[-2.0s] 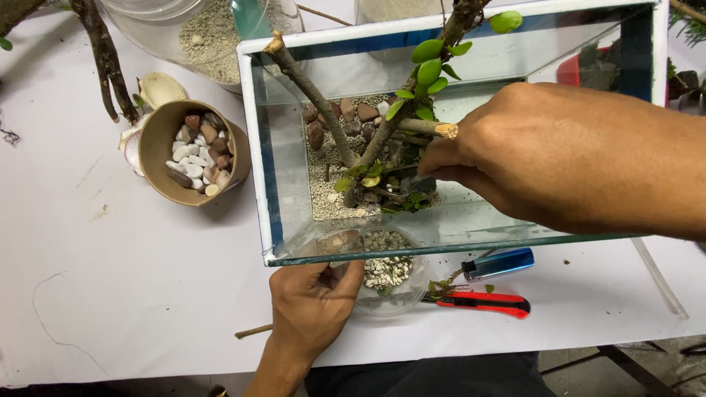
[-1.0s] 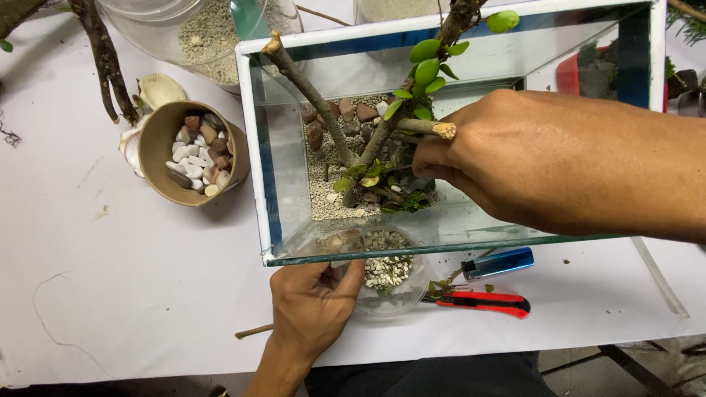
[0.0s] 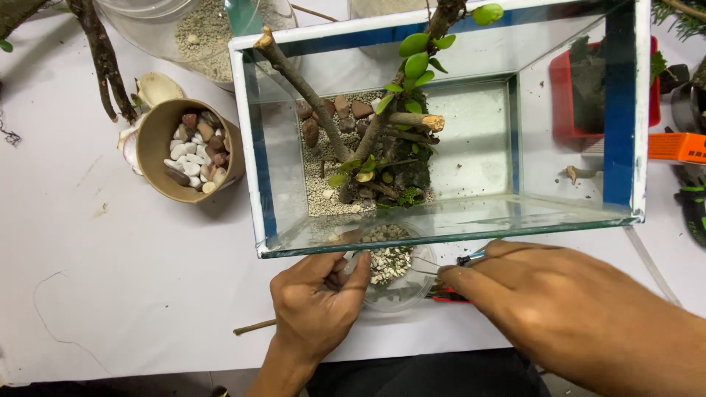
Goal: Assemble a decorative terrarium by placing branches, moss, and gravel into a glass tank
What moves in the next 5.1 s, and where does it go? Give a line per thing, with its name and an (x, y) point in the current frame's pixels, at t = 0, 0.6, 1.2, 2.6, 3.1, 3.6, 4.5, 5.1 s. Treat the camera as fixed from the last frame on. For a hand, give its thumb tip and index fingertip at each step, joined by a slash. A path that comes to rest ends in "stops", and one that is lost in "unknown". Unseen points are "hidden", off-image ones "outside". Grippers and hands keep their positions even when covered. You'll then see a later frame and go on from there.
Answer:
curved metal tweezers: (430, 268) hidden hidden hidden (445, 291) (416, 273) (416, 276) (413, 270)
left hand: (364, 256)/(339, 287) (367, 256)/(344, 286) (367, 256)/(351, 276) (358, 249)/(346, 273) (361, 254)/(341, 282) (365, 253)/(340, 285) (365, 253)/(338, 286) (366, 253)/(351, 264)
right hand: (491, 309)/(445, 283) (453, 289)/(423, 256) (458, 290)/(421, 250) unknown

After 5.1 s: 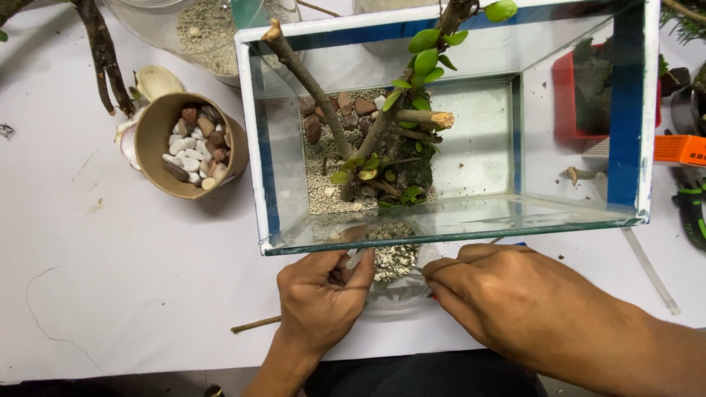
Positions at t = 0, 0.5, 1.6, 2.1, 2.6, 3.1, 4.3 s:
curved metal tweezers: (417, 269) hidden (464, 169) (425, 156) (421, 158) (492, 263) hidden
left hand: (369, 252)/(354, 263) (368, 253)/(342, 285) (362, 249)/(362, 248) (360, 251)/(361, 233) (362, 249)/(363, 244) (360, 251)/(334, 290) (368, 252)/(334, 293)
right hand: (432, 296)/(425, 280) (426, 293)/(421, 278) (491, 164)/(478, 158) (452, 160)/(451, 151) (451, 161)/(459, 156) (557, 304)/(526, 273) (470, 286)/(424, 250)

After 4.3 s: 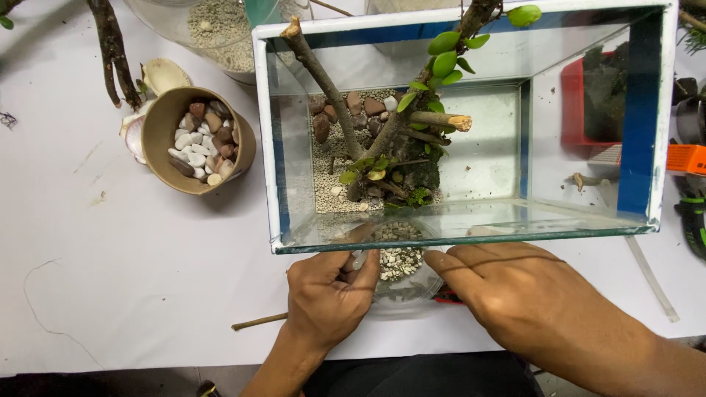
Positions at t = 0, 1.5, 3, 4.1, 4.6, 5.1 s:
left hand: (373, 252)/(339, 291) (370, 248)/(372, 227) (367, 247)/(374, 249) (369, 246)/(374, 252) (373, 248)/(370, 222) (371, 250)/(372, 224)
right hand: (475, 288)/(430, 251) (465, 287)/(424, 258) (473, 164)/(501, 163) (449, 294)/(424, 254) (457, 278)/(396, 238) (466, 282)/(395, 240)

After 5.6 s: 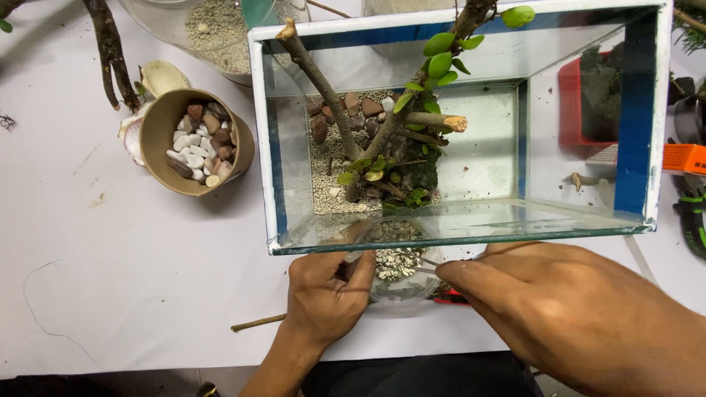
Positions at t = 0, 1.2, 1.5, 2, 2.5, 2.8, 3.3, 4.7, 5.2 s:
curved metal tweezers: (428, 266) hidden hidden hidden hidden hidden hidden hidden (352, 173)
right hand: (471, 306)/(448, 276) (424, 285)/(404, 260) (445, 290)/(418, 271) (435, 284)/(410, 259) (421, 285)/(400, 256) (426, 278)/(409, 257) (441, 280)/(424, 271) unknown

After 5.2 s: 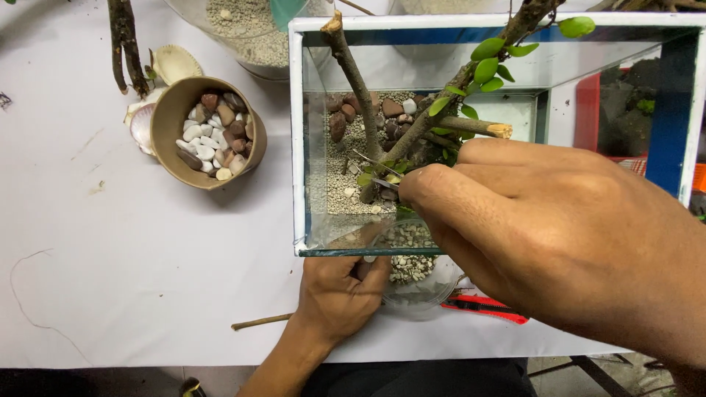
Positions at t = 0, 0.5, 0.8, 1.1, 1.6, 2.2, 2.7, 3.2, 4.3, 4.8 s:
curved metal tweezers: (385, 176) (476, 309) (441, 280) hidden hidden hidden hidden hidden hidden hidden
left hand: (379, 252)/(386, 227) (384, 249)/(390, 236) (393, 249)/(389, 221) (398, 246)/(391, 223) (398, 247)/(394, 221) (396, 248)/(393, 221) stops
right hand: (442, 198)/(446, 218) (514, 338)/(497, 311) (478, 310)/(459, 287) (463, 293)/(443, 273) (464, 292)/(425, 245) (471, 290)/(426, 245) (467, 290)/(425, 237) (480, 279)/(425, 236) (468, 290)/(423, 239) (467, 287)/(425, 252)

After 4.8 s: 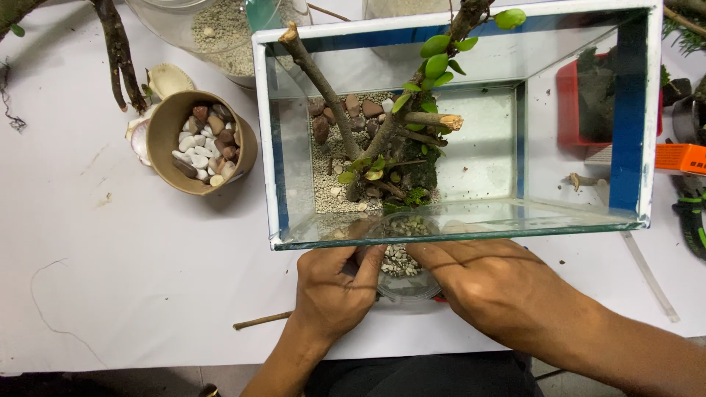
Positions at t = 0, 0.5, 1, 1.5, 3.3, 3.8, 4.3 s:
left hand: (380, 245)/(376, 217) (380, 245)/(377, 217) (381, 245)/(376, 214) (379, 245)/(375, 217) (374, 242)/(377, 224) (373, 241)/(376, 239) (377, 242)/(374, 217)
right hand: (453, 277)/(410, 244) (468, 261)/(423, 241) (451, 281)/(421, 250) (454, 280)/(418, 237) (380, 173)/(367, 164) (402, 169)/(397, 154) unknown

